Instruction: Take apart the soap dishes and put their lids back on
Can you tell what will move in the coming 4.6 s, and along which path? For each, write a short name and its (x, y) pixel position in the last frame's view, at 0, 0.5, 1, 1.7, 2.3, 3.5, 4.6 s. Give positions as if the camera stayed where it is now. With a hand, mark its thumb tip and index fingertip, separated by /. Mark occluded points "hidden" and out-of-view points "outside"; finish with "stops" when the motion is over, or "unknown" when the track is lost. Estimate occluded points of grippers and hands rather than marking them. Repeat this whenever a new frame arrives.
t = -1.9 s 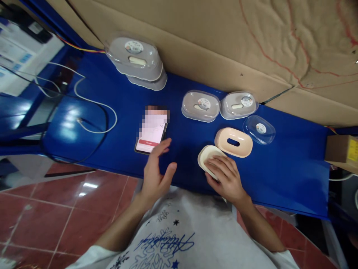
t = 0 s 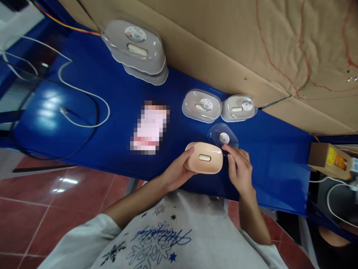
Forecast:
peach slotted soap dish tray: (204, 158) (197, 158) (200, 161) (209, 161) (245, 148) (251, 148) (251, 148)
cream base of peach soap dish: (204, 158) (197, 158) hidden hidden hidden hidden hidden
clear lid with sticker: (223, 137) (223, 134) (202, 162) (212, 161) (247, 148) (253, 148) (253, 148)
grey slotted soap dish tray: (201, 107) (201, 107) (201, 107) (201, 107) (204, 113) (206, 159) (203, 142)
cream base of grey soap dish: hidden hidden hidden hidden hidden (204, 158) (193, 175)
clear lid with sticker: (202, 105) (202, 105) (202, 105) (202, 105) (205, 112) (205, 115) (205, 115)
left hand: (196, 147)/(203, 146) (186, 147)/(194, 147) (193, 150)/(205, 151) (201, 142)/(207, 145) (202, 127)/(207, 106) (199, 176)/(192, 140) (181, 191)/(176, 148)
right hand: (228, 156)/(222, 144) (218, 150)/(227, 132) (209, 178)/(206, 160) (212, 180)/(218, 164) (240, 160)/(251, 149) (211, 173)/(209, 162) (199, 186)/(190, 184)

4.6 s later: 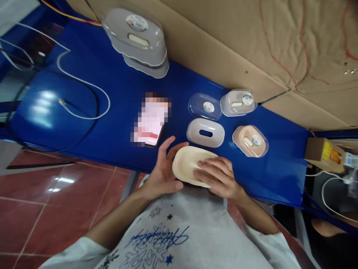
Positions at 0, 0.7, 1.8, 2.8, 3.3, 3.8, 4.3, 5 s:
grey slotted soap dish tray: (205, 133) (193, 146) (189, 151) (208, 146) (214, 148) (212, 146) (215, 144) (198, 138)
cream base of grey soap dish: (195, 166) (184, 158) (190, 152) hidden hidden hidden hidden hidden
clear lid with sticker: (205, 107) (205, 107) (203, 119) (209, 145) (215, 148) (214, 145) (216, 143) (200, 138)
left hand: (185, 180)/(178, 140) (172, 144)/(185, 141) (178, 145)/(184, 143) (191, 137)/(203, 136) (198, 137)/(209, 138) (193, 134)/(207, 135) (196, 135)/(204, 132) (194, 139)/(185, 126)
right hand: (201, 178)/(192, 175) (203, 162)/(198, 151) (202, 132)/(202, 117) (210, 167)/(216, 143) (213, 170)/(218, 154) (214, 167)/(218, 149) (219, 163)/(223, 148) (202, 159)/(223, 129)

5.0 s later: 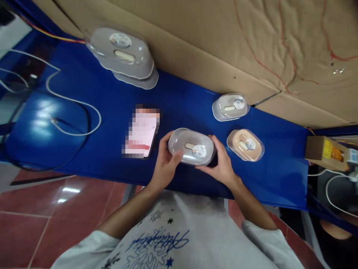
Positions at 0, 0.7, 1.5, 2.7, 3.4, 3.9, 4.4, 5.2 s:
peach slotted soap dish tray: (245, 145) (245, 145) (212, 172) (227, 147) (249, 136) stops
cream base of peach soap dish: hidden hidden (213, 172) (208, 180) (219, 166) (242, 157) (238, 156) (238, 156)
clear lid with sticker: (247, 145) (247, 145) (237, 142) (261, 121) stops
grey slotted soap dish tray: (191, 147) (196, 136) (196, 136) (196, 136) (196, 136) (199, 149) (197, 161) (192, 161)
clear lid with sticker: (192, 147) (197, 135) (197, 135) (197, 135) (197, 135) (200, 149) (205, 133) (199, 125)
left hand: (185, 148)/(177, 135) (187, 159)/(178, 137) (200, 155)/(216, 162) (206, 190)/(207, 158) (202, 171)/(212, 159) (189, 161)/(198, 151) (188, 173)/(190, 148) (187, 177)/(181, 143)
right hand: (197, 167)/(216, 136) (210, 157)/(227, 128) (229, 153)/(239, 132) (223, 162)/(224, 146) (216, 173)/(216, 154) (214, 169)/(218, 149) (206, 146)/(210, 128) (195, 171)/(191, 156)

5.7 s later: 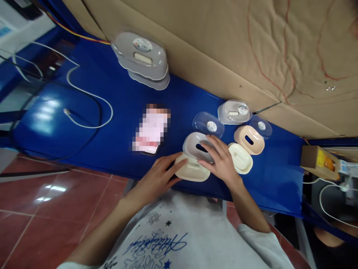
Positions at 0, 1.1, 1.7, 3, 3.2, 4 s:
grey slotted soap dish tray: (200, 148) (199, 146) (198, 151) (186, 162) (188, 164) (191, 162)
cream base of grey soap dish: (192, 169) (182, 178) (178, 166) (186, 162) (188, 164) hidden
clear lid with sticker: (209, 126) (209, 126) (209, 126) (203, 131) (202, 134) (193, 161)
left hand: (180, 176)/(187, 162) (177, 180)/(174, 163) (162, 154)/(175, 156) (174, 155)/(180, 153) (173, 149)/(184, 151) (184, 152)/(191, 145)
right hand: (198, 161)/(200, 144) (184, 186)/(183, 167) (200, 171)/(197, 158) (198, 142)/(203, 125) (200, 149)/(204, 129) (193, 179)/(188, 168)

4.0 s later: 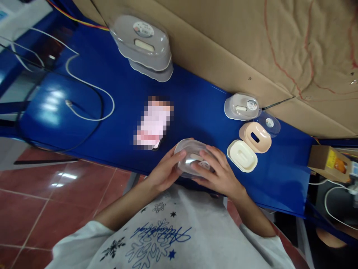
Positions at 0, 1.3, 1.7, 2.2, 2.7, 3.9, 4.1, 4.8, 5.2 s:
grey slotted soap dish tray: (193, 158) (199, 155) (199, 154) (200, 153) (199, 152) (199, 152) (199, 151) (201, 152) (200, 137)
clear lid with sticker: (195, 158) (201, 154) (199, 153) (200, 152) (199, 151) (204, 142) (207, 140) (206, 143) (203, 134)
left hand: (186, 147)/(193, 140) (186, 135)/(195, 135) (186, 135)/(196, 134) (186, 136)/(196, 134) (192, 138)/(195, 131) (194, 156)/(184, 125) (190, 155)/(178, 126) (188, 155)/(191, 134) (185, 146)/(198, 142)
right hand: (194, 176)/(189, 164) (197, 174)/(196, 154) (199, 170)/(194, 156) (199, 172)/(198, 154) (196, 174)/(204, 148) (214, 197)/(208, 138) (212, 200)/(208, 138) (210, 158)/(213, 137) (211, 151)/(210, 134)

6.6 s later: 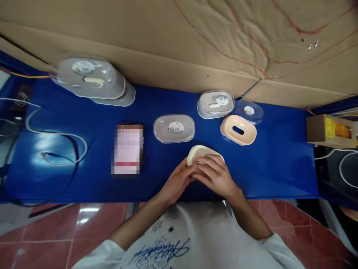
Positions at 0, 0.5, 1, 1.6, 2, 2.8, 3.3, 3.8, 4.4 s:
peach slotted soap dish tray: (238, 130) (218, 142) (204, 157) (203, 161) (199, 160) (194, 167) (197, 162) (191, 162) (213, 152)
cream base of peach soap dish: (205, 158) (203, 157) (204, 158) (201, 159) (200, 161) (196, 167) hidden hidden hidden
clear lid with sticker: (248, 112) (248, 112) (248, 112) (248, 112) (248, 112) (231, 138) (203, 163) (198, 165) (216, 152)
left hand: (197, 163)/(200, 156) (192, 158)/(197, 150) (194, 160)/(194, 151) (187, 160)/(205, 153) (196, 164)/(198, 150) (186, 159)/(183, 155) (180, 153)/(188, 151) (195, 176)/(185, 153) (196, 170)/(187, 145)
right hand: (198, 171)/(194, 164) (218, 158)/(214, 146) (206, 172)/(201, 164) (206, 177)/(201, 169) (205, 182)/(197, 171) (229, 150)/(236, 134) (210, 182)/(211, 159) (206, 177)/(207, 166) (215, 166)/(219, 147)

